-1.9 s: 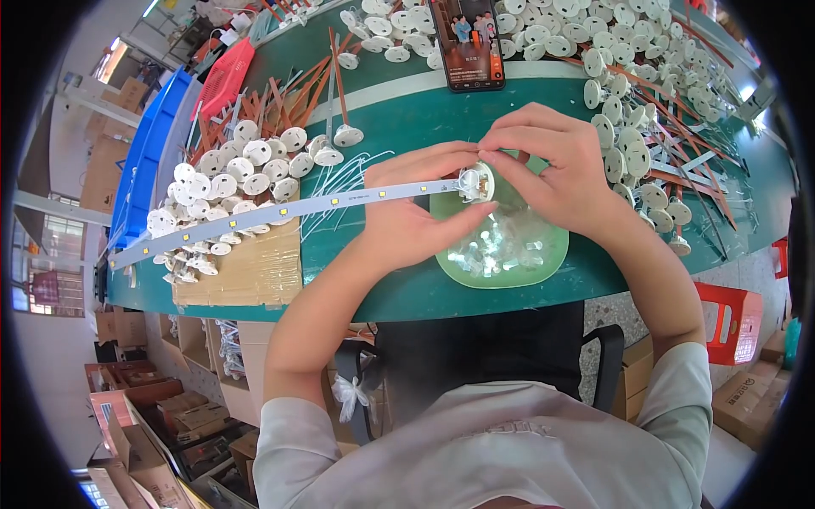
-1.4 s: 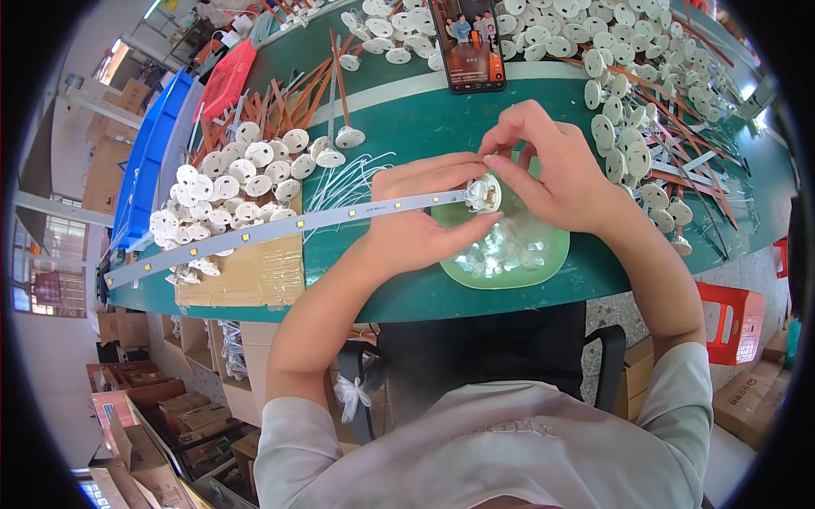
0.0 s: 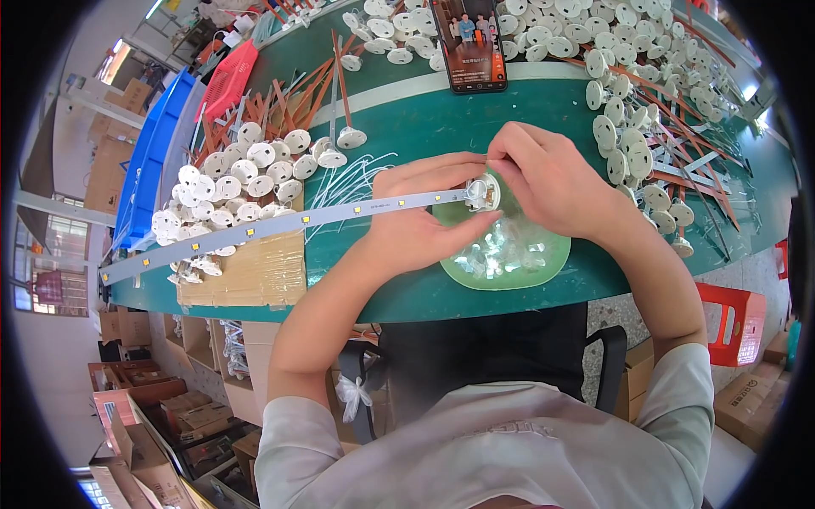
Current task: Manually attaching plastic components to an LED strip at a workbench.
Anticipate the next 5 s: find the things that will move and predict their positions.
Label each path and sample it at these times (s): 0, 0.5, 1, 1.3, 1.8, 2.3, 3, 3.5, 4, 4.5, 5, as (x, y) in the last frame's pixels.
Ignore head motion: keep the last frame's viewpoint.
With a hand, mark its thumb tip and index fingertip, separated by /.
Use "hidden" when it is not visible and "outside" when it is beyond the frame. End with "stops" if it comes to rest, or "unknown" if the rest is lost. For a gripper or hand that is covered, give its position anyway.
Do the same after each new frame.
LED strip with round white base: (318, 216) (339, 212) (353, 201) (353, 199) (352, 198) (352, 201) (352, 184) (351, 165) (353, 156) (326, 84) hidden
left hand: (491, 212)/(483, 172) (472, 200)/(458, 142) (460, 224)/(449, 140) (461, 214)/(451, 137) (466, 213)/(458, 139) (469, 224)/(458, 140) (477, 221)/(467, 136) (474, 212)/(453, 110) (479, 205)/(463, 123) (346, 101)/(322, 78) (349, 116)/(338, 102)
right hand: (500, 161)/(504, 155) (509, 159)/(502, 155) (498, 189)/(494, 187) (497, 187)/(495, 182) (500, 179)/(494, 172) (498, 187)/(494, 178) (493, 191)/(484, 186) (492, 185)/(485, 182) (495, 183)/(489, 180) (493, 167)/(494, 138) (486, 186)/(483, 182)

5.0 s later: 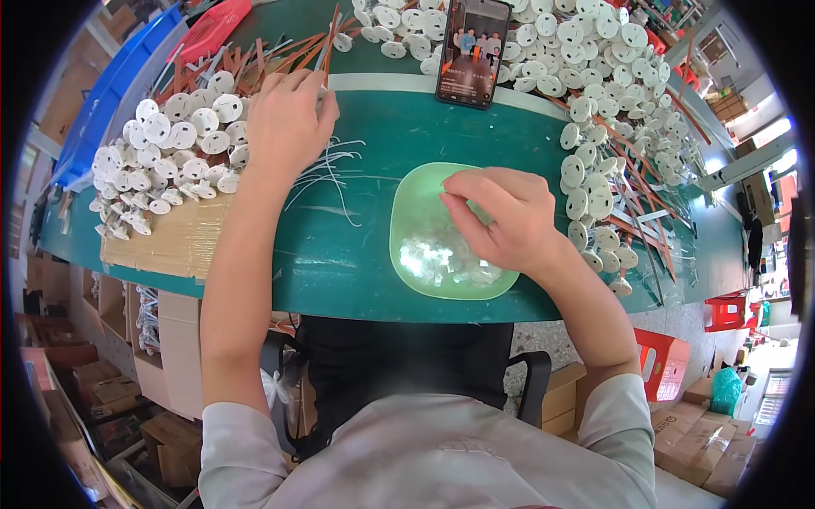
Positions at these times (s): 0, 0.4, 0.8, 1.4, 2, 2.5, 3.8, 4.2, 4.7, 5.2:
LED strip with round white base: hidden hidden hidden hidden (581, 97) (448, 86) (415, 87) (398, 79) (346, 72) (345, 74)
left hand: (328, 93)/(322, 76) (338, 107)/(320, 85) (345, 98)/(318, 79) (406, 148)/(397, 130) (428, 169)/(412, 163) (445, 165)/(470, 128) (439, 204)/(458, 165) (433, 203)/(453, 157) (427, 168)/(424, 126) (433, 177)/(426, 133)
right hand: (453, 195)/(454, 190) (450, 204)/(449, 202) (450, 203)/(449, 201) (554, 108)/(559, 102) (563, 97)/(589, 89) (436, 190)/(469, 176) (462, 196)/(459, 182) (470, 193)/(458, 181) (484, 199)/(480, 192) (461, 221)/(473, 216)

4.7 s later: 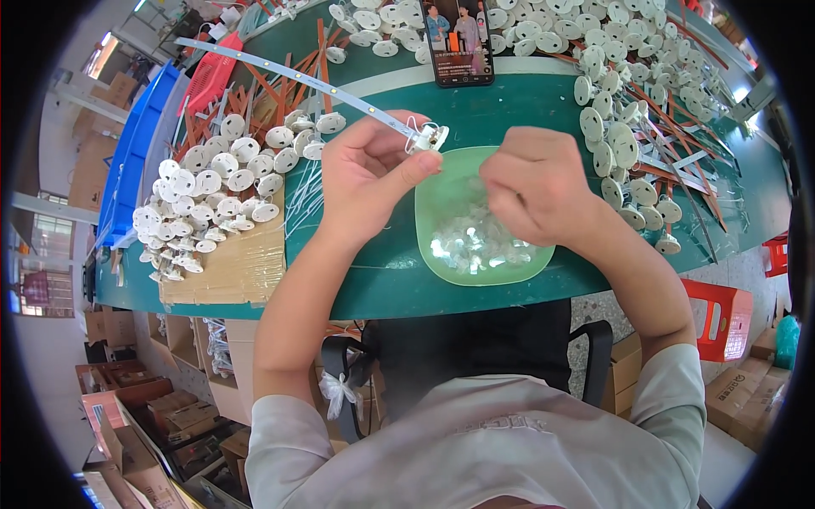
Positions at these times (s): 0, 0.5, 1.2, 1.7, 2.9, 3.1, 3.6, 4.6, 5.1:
LED strip with round white base: (331, 90) (331, 93) (334, 90) (331, 91) (341, 99) (335, 98) (332, 110) (336, 170) (342, 125)
left hand: (435, 161)/(423, 120) (444, 168)/(428, 125) (450, 172)/(434, 128) (449, 173)/(432, 128) (462, 204)/(461, 154) (461, 201)/(458, 150) (463, 202)/(460, 147) (456, 212)/(447, 133) (449, 181)/(421, 93)
right hand: (500, 178)/(494, 173) (484, 206)/(493, 198) (470, 244)/(467, 231) (467, 221)/(467, 214) (479, 150)/(474, 138) (479, 147)/(471, 139) (484, 142)/(481, 133) (480, 183)/(476, 179) (473, 170)/(474, 164)

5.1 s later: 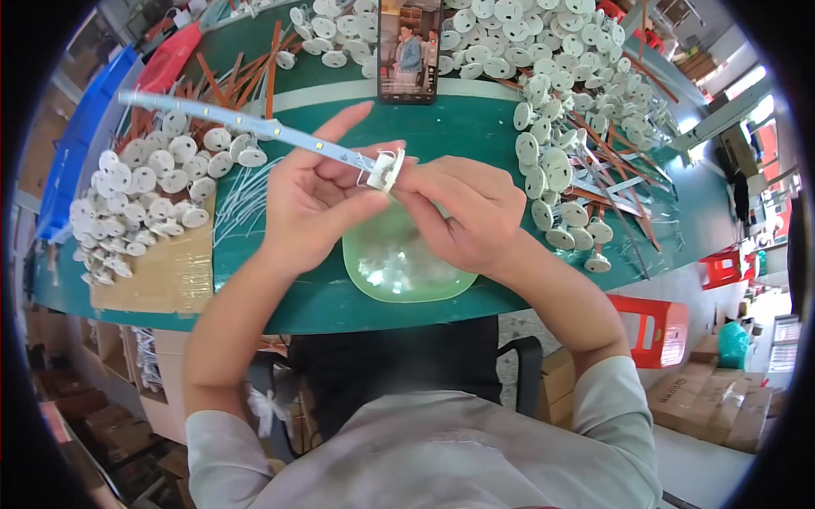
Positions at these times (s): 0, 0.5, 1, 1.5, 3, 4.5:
LED strip with round white base: (280, 132) (273, 119) (297, 111) hidden (295, 52) (306, 79)
left hand: (379, 196)/(362, 106) (378, 194)/(387, 131) (389, 183)/(398, 130) (274, 115)/(258, 99) (334, 140)/(323, 121) (403, 230)/(400, 176)
right hand: (404, 187)/(406, 181) (406, 189)/(402, 186) (413, 182)/(411, 176) (421, 194)/(441, 166) (580, 121)/(584, 113) (414, 180)/(397, 177)

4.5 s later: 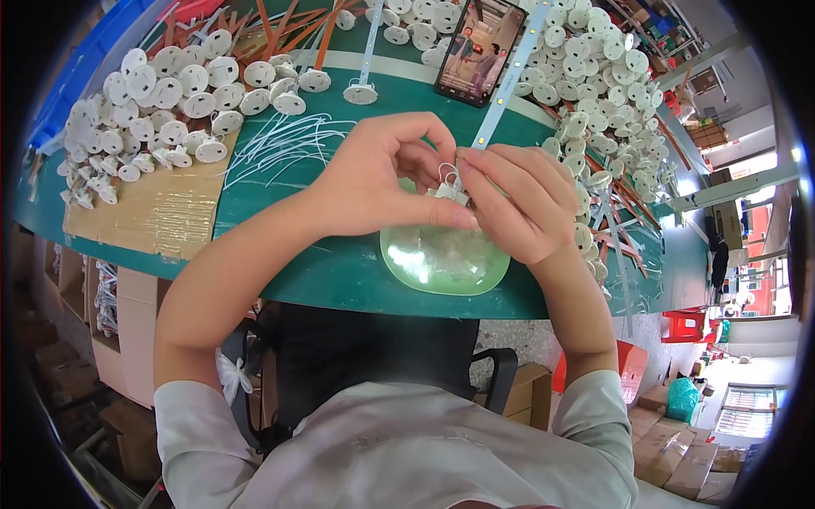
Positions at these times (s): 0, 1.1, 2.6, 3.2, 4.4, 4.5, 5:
LED strip with round white base: (504, 92) (409, 79) (398, 53) (412, 63) (305, 104) stops
left hand: (448, 219)/(456, 167) (453, 204)/(468, 133) (441, 202)/(457, 156) (434, 204)/(461, 159) (438, 184)/(443, 137) stops
right hand: (474, 174)/(468, 167) (455, 190)/(474, 168) (459, 192)/(465, 180) (460, 195)/(469, 185) (433, 250)/(427, 228) (441, 247)/(435, 226) (443, 243)/(440, 238)

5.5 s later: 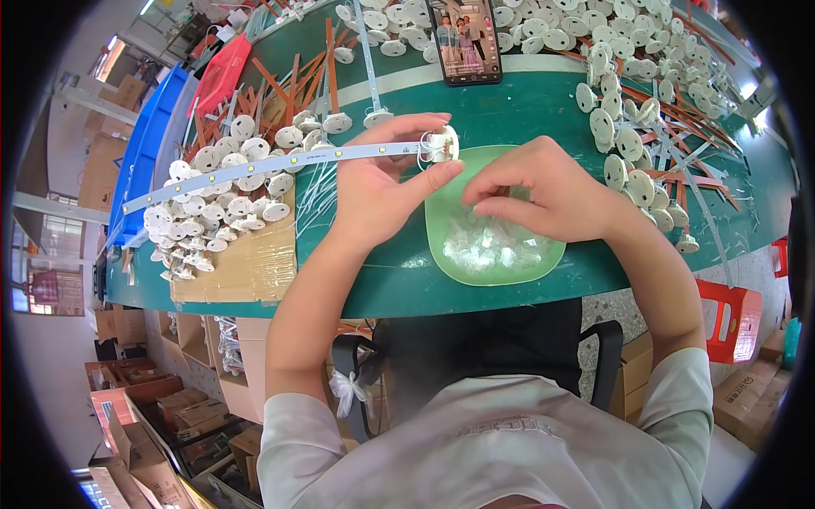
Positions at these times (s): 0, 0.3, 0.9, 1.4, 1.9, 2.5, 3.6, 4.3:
LED strip with round white base: (308, 157) (306, 160) (326, 172) (337, 176) (329, 183) (323, 169) (312, 148) (339, 182)
left hand: (451, 168)/(442, 121) (454, 170)/(442, 124) (483, 238)/(488, 189) (483, 249)/(490, 198) (489, 244)/(490, 200) (482, 224)/(479, 185) (479, 234)/(479, 196) (450, 212)/(442, 124)
right hand: (485, 210)/(473, 199) (487, 185)/(483, 181) (491, 146)/(489, 139) (489, 162)/(487, 154) (488, 157)/(480, 146) (489, 162)/(475, 147) (495, 178)/(492, 174) (486, 186)/(490, 179)

